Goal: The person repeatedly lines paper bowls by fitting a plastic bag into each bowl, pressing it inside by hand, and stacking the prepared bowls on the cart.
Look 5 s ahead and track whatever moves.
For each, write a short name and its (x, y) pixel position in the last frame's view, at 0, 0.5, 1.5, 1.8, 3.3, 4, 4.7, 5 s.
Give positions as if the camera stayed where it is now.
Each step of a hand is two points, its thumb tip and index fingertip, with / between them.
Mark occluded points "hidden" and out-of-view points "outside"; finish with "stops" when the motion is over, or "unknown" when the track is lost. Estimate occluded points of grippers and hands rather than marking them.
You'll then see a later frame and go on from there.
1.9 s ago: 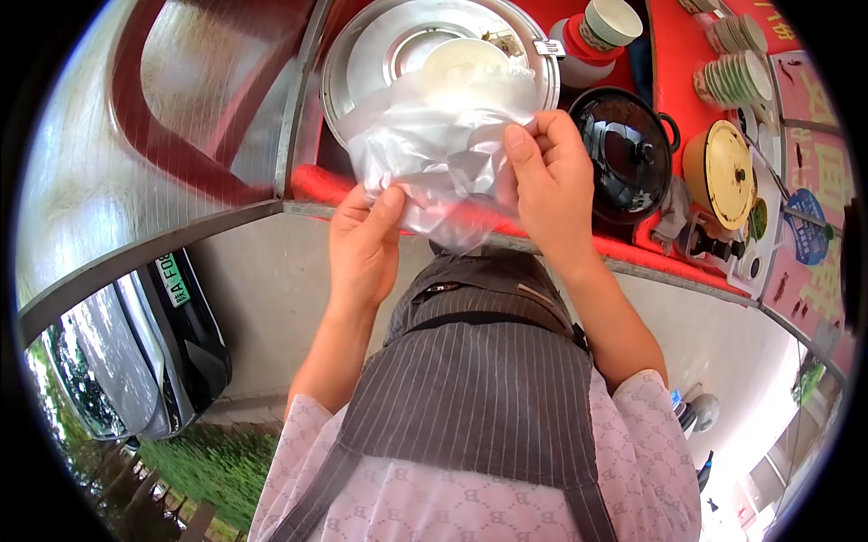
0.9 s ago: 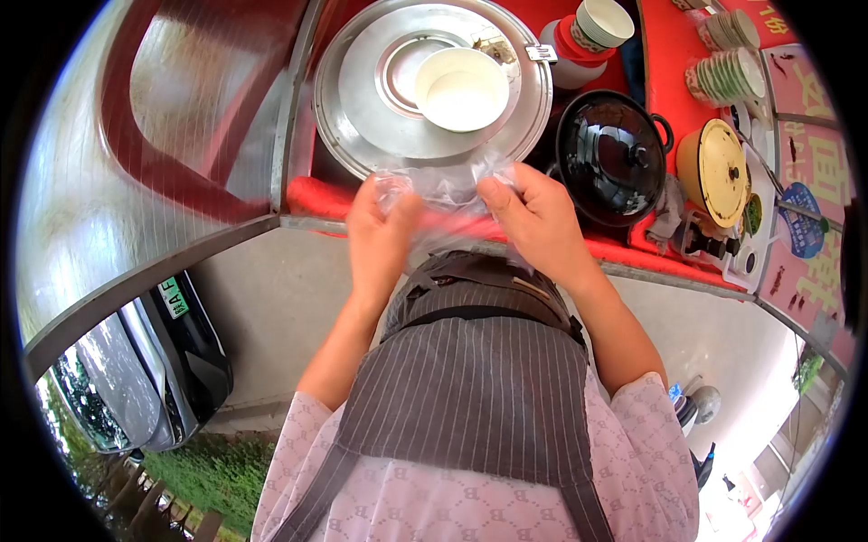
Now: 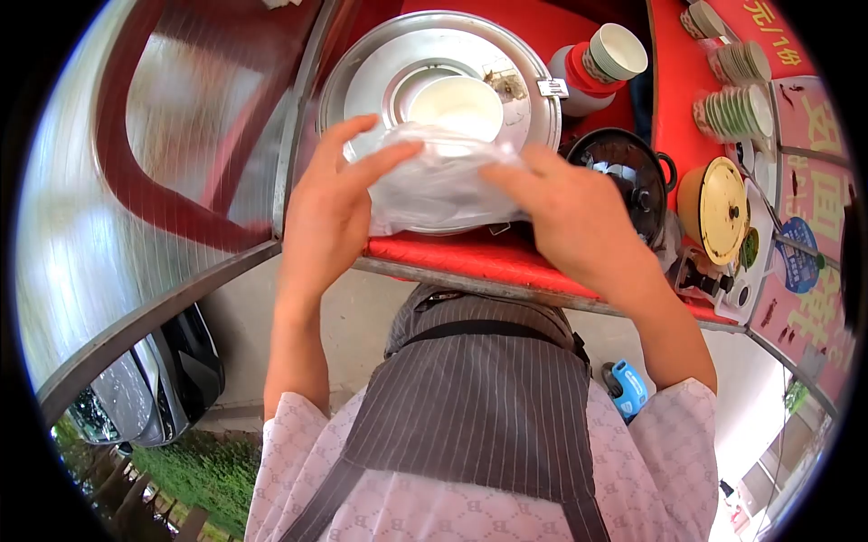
paper bowl with green print: (456, 111) (456, 111) (434, 103) (447, 97) (488, 219) (515, 196) (550, 196) (613, 168)
clear plastic bag: (441, 179) (429, 100) (431, 113) (443, 112) (514, 225) (518, 197) (547, 195) (609, 167)
left hand: (354, 195)/(411, 151) (379, 103)/(393, 84) (396, 119)/(409, 83) (405, 117)/(408, 83) (430, 166)/(490, 158) (473, 208)/(474, 213) (532, 195)/(529, 169) (621, 195)/(570, 143)
right hand: (543, 200)/(490, 166) (463, 80)/(460, 73) (463, 108)/(458, 61) (477, 101)/(474, 73) (526, 165)/(517, 125) (522, 257)/(509, 241) (649, 217)/(641, 192) (655, 188)/(666, 145)

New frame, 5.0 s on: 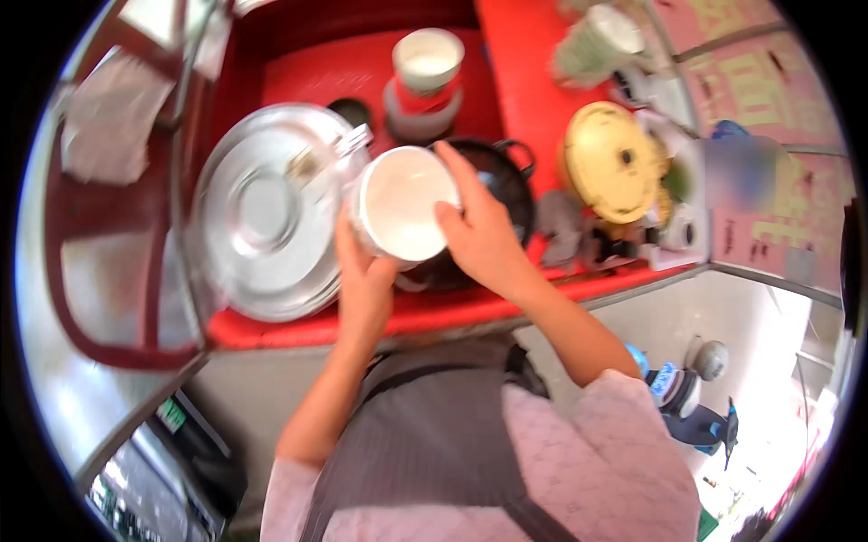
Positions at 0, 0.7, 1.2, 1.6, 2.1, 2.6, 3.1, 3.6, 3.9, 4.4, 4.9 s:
paper bowl with green print: (406, 203) (619, 26) (604, 27) (603, 26) (611, 30) stops
clear plastic bag: (403, 203) (619, 27) (604, 28) (603, 28) (610, 29) stops
paper bowl with green print: (429, 57) (429, 57) (429, 57) (429, 57) (426, 59) (428, 61) (302, 179) (287, 199) stops
clear plastic bag: hidden hidden hidden hidden (110, 127) (308, 264) (344, 297) (269, 315) (282, 311) (283, 323) (303, 337)
left hand: (393, 238)/(357, 200) (371, 240)/(364, 218) (165, 127)/(163, 120) (117, 165)/(111, 144) (131, 163)/(131, 163) (353, 308)/(346, 311) (317, 330)/(326, 337) (208, 328)/(237, 313) (267, 338)/(276, 331) (251, 333)/(265, 326) (263, 351)/(266, 316)
right hand: (443, 206)/(447, 150) (643, 37)/(635, 11) (631, 37)/(622, 13) (624, 33)/(616, 11) (449, 44)/(476, 49) (454, 56)/(464, 56) (320, 177)/(339, 202) (323, 332)/(320, 319) (317, 350)/(327, 339) (313, 355)/(338, 355) (342, 363)/(361, 365)

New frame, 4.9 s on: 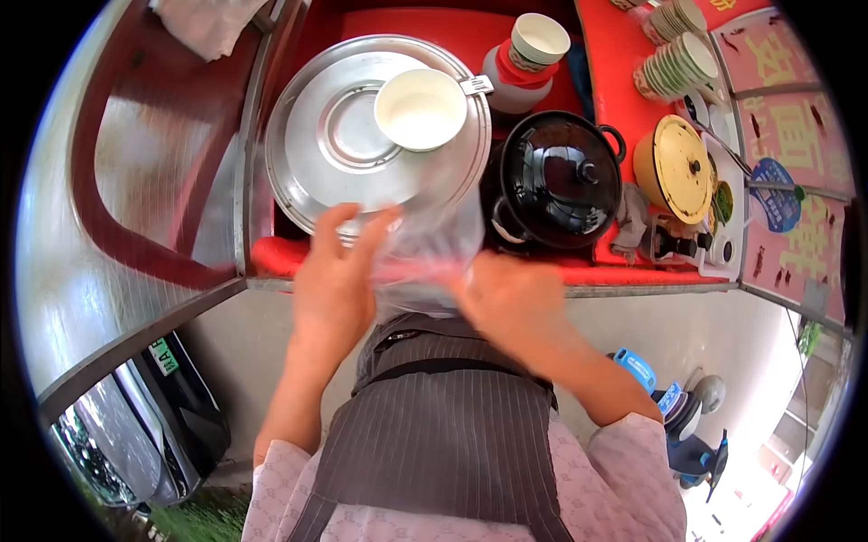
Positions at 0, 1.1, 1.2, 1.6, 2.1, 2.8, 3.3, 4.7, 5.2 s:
paper bowl with green print: (420, 110) (412, 109) (417, 110) (440, 115) (383, 192) (370, 319) (366, 274) (698, 53) (685, 55)
clear plastic bag: (423, 251) (403, 106) (415, 113) (429, 137) (381, 194) (375, 315) (368, 274) (698, 53) (683, 56)
left hand: (359, 263)/(390, 213) (350, 142)/(370, 96) (381, 142)/(393, 93) (372, 162)/(369, 142) (395, 249)/(341, 198) (276, 331)/(330, 280) (355, 320)/(340, 268) (535, 183)/(505, 152) (538, 183)/(519, 157)
right hand: (456, 291)/(483, 294) (437, 112)/(430, 58) (438, 117)/(436, 64) (449, 126)/(443, 111) (400, 196)/(410, 171) (379, 260)/(369, 240) (355, 318)/(353, 305) (716, 68)/(714, 46) (676, 39)/(682, 28)

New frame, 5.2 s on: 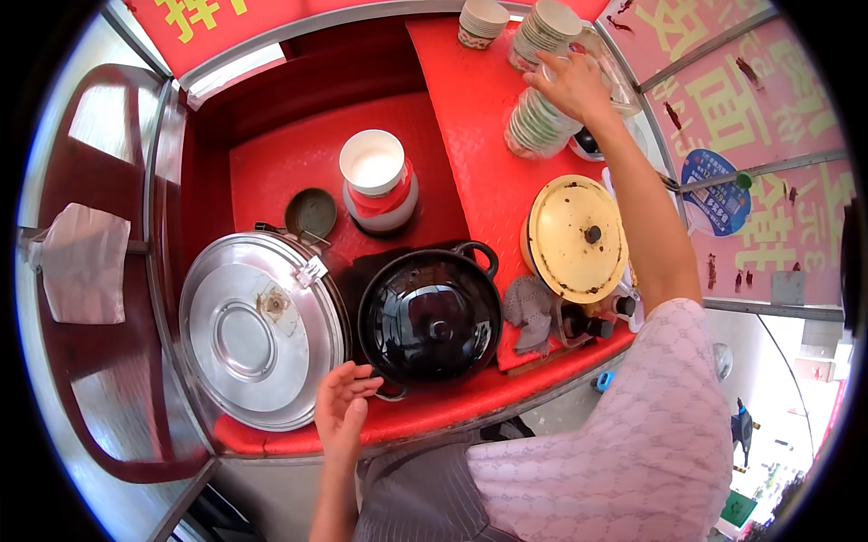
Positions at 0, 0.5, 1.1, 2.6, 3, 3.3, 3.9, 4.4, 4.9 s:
paper bowl with green print: (549, 95) (555, 95) (560, 66) (585, 62) stops
clear plastic bag: (549, 95) (557, 95) (562, 66) hidden hidden hidden hidden hidden hidden
stack of lined paper bowls: (541, 119) (540, 123) (552, 89) (565, 79) stops
paper bowl with green print: (372, 161) (372, 161) (372, 161) (372, 161) (373, 162) (372, 162) (267, 334) (237, 362) (237, 362)
clear plastic bag: hidden hidden hidden hidden (74, 270) (74, 269) (282, 406) (272, 452) (282, 476)
left hand: (361, 399)/(349, 364) (388, 389)/(378, 358) (375, 384)/(365, 359) (172, 329)/(170, 324) (97, 299)/(87, 292) (90, 298)/(84, 297) (302, 436)/(311, 435) (223, 454)/(241, 434) (238, 454)/(247, 446)
right hand: (533, 79)/(540, 54) (531, 98)/(542, 65) (546, 73)/(557, 38) (379, 110)/(414, 109) (386, 137)/(405, 134) (392, 140)/(408, 139) (276, 325)/(306, 330) (302, 464)/(298, 451) (296, 484)/(307, 476)

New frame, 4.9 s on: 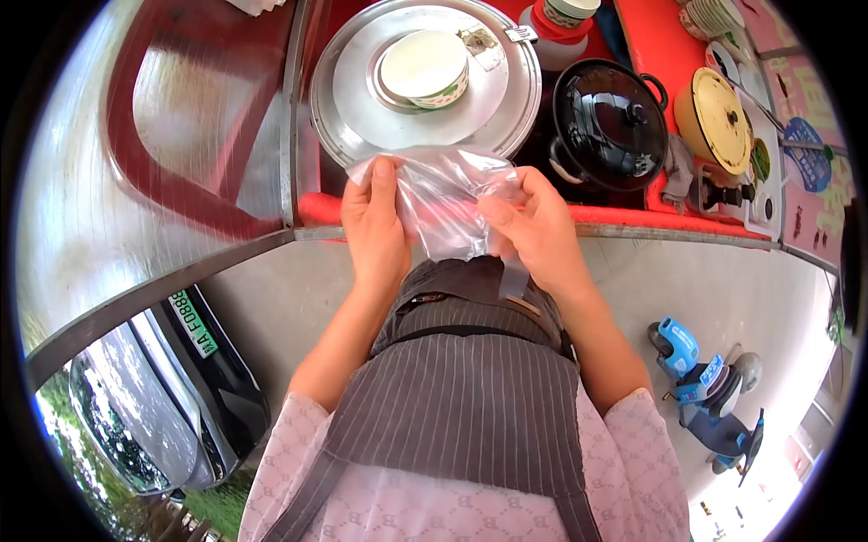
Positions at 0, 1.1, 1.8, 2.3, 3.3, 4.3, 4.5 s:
paper bowl with green print: (425, 69) (425, 69) (427, 66) (454, 80) (450, 185) (543, 121) (599, 96)
clear plastic bag: (445, 201) (377, 134) (425, 69) (453, 91) (462, 185) (540, 125) (594, 99)
left hand: (377, 165)/(396, 160) (303, 134)/(337, 93) (389, 101)/(394, 54) (402, 115)/(401, 97) (351, 140)/(436, 123) (517, 105)/(519, 95) (596, 89)/(563, 75)
right hand: (487, 193)/(493, 200) (467, 155)/(421, 144) (452, 59)/(452, 19) (464, 85)/(456, 72) (490, 140)/(495, 127) (631, 126)/(630, 98) (627, 114)/(637, 81)

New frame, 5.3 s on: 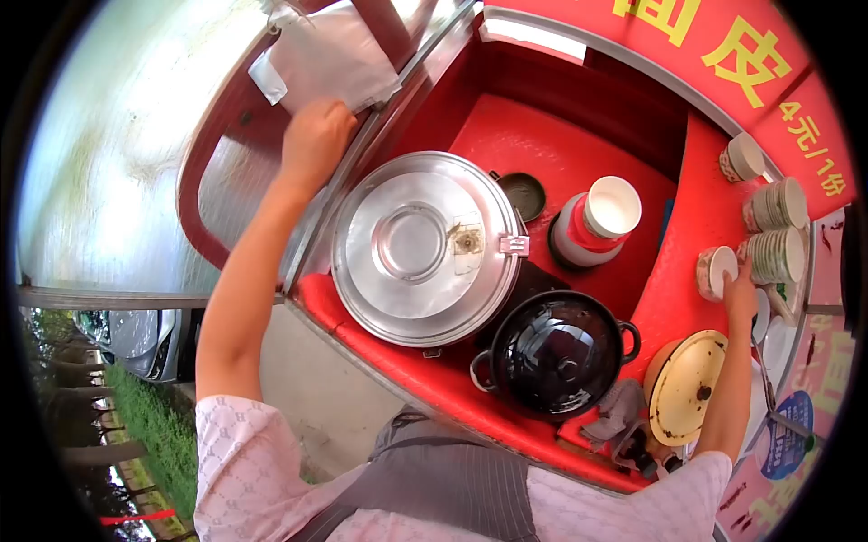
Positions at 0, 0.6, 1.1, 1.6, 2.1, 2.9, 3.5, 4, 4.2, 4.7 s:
paper bowl with green print: (612, 206) (612, 206) (616, 202) (428, 265) (394, 256) (394, 256) (394, 256) (394, 256) (394, 256) (424, 259)
clear plastic bag: (323, 68) (322, 69) (409, 330) (371, 359) (358, 341) (339, 357) (331, 342) (376, 242) (393, 239) (410, 261)
left hand: (349, 122)/(343, 117) (320, 112)/(314, 110) (418, 385)/(413, 381) (328, 343)/(363, 351) (303, 336)/(340, 332) (331, 355)/(334, 345) (308, 327)/(335, 319) (349, 238)/(363, 207) (358, 245)/(376, 211) (376, 279)/(389, 253)
right hand: (728, 281)/(739, 262) (627, 212)/(643, 228) (634, 220)/(637, 223) (447, 285)/(450, 303) (382, 375)/(391, 385) (343, 371)/(361, 384) (362, 377)/(347, 349) (390, 224)/(398, 208) (420, 243)/(421, 203) (432, 270)/(447, 256)

